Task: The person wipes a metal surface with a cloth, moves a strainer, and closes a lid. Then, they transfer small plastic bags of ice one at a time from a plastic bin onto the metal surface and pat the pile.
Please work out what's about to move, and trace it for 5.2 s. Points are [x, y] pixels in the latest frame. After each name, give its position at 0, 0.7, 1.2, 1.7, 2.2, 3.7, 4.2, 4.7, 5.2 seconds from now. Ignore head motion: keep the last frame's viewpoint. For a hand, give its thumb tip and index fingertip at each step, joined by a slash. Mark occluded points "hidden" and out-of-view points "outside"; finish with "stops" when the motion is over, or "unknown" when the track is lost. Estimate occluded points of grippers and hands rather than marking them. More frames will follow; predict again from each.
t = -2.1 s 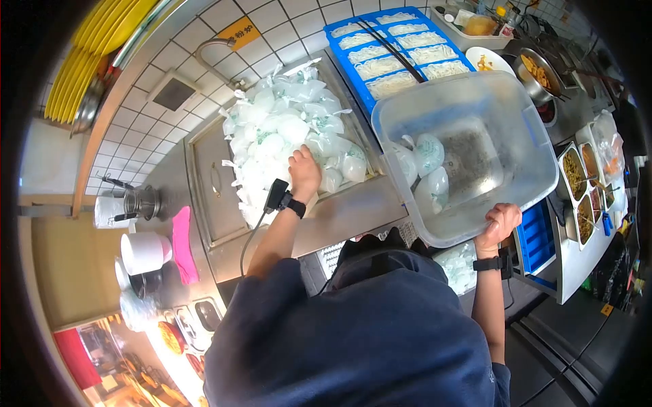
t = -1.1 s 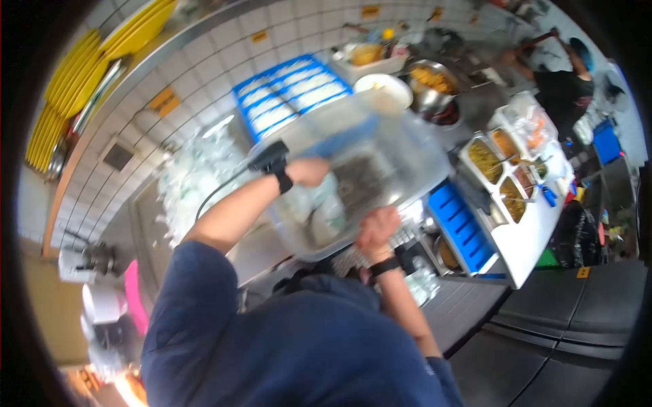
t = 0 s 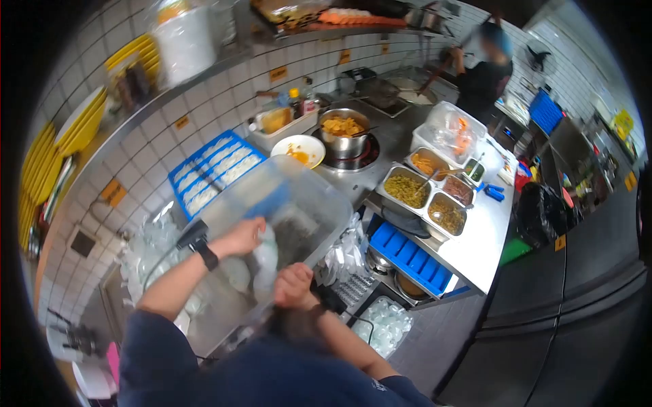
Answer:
translucent plastic bin: [267, 244] [234, 251] [235, 251] [241, 247] [266, 247] [264, 241] [237, 246] [238, 250] [251, 245]
small knotted ice bag: [266, 247] [126, 294] [124, 271] hidden hidden hidden hidden hidden hidden
small knotted ice bag: [265, 285] [265, 285] [265, 285] [265, 285] [265, 285] [259, 257] [132, 266] [130, 273] hidden
left hand: [259, 241]/[260, 231] [118, 286]/[113, 284] [120, 259]/[119, 258] [158, 245]/[157, 240] [162, 245]/[156, 235] [247, 257]/[246, 251] [135, 271]/[131, 272] [135, 277]/[134, 280] [141, 256]/[141, 255]
right hand: [278, 287]/[281, 284] [268, 286]/[275, 284] [264, 282]/[270, 283] [263, 283]/[276, 281] [301, 278]/[307, 280] [282, 280]/[284, 275] [273, 280]/[282, 277] [266, 282]/[280, 279] [281, 278]/[292, 278]

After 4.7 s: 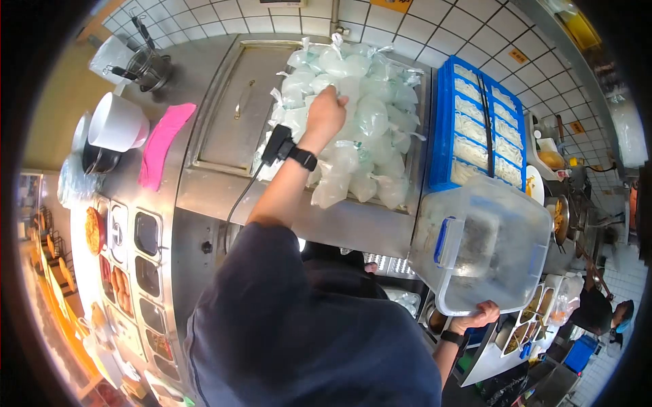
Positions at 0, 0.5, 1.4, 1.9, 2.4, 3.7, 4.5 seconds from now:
translucent plastic bin: [483, 246] [486, 249] [516, 289] [517, 288] [494, 249] stops
small knotted ice bag: hidden hidden [438, 236] [455, 241] [500, 169] [370, 106] hidden
left hand: [343, 102]/[335, 101] [355, 78]/[353, 76] [435, 233]/[447, 231] [464, 241]/[462, 240] [485, 154]/[495, 147] [364, 112]/[368, 99] [395, 125]/[389, 108]

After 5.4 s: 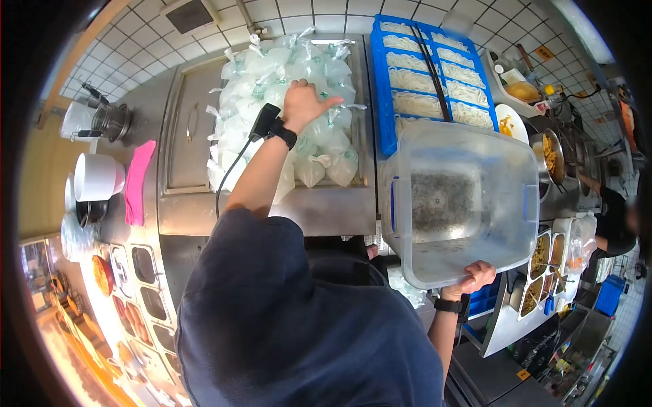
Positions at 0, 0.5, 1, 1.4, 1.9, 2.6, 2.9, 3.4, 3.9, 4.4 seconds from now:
translucent plastic bin: [461, 201] [471, 214] [480, 220] [467, 209] [449, 210] [444, 212] [447, 211] [447, 209] [454, 208] [461, 206]
left hand: [333, 102]/[311, 90] [300, 94]/[299, 79] [321, 108]/[318, 82] [314, 122]/[299, 96] [293, 181]/[269, 155] [267, 163]/[236, 149] [231, 159]/[204, 158] [245, 154]/[222, 146] [343, 188]/[345, 159] [348, 173]/[355, 152]
right hand: [478, 273]/[470, 272] [469, 273]/[467, 271] [472, 281]/[471, 274] [468, 271]/[467, 267] [468, 282]/[466, 271] [465, 284]/[462, 273] [462, 283]/[460, 275] [460, 277]/[461, 276] [460, 271]/[463, 274] [463, 271]/[464, 274]

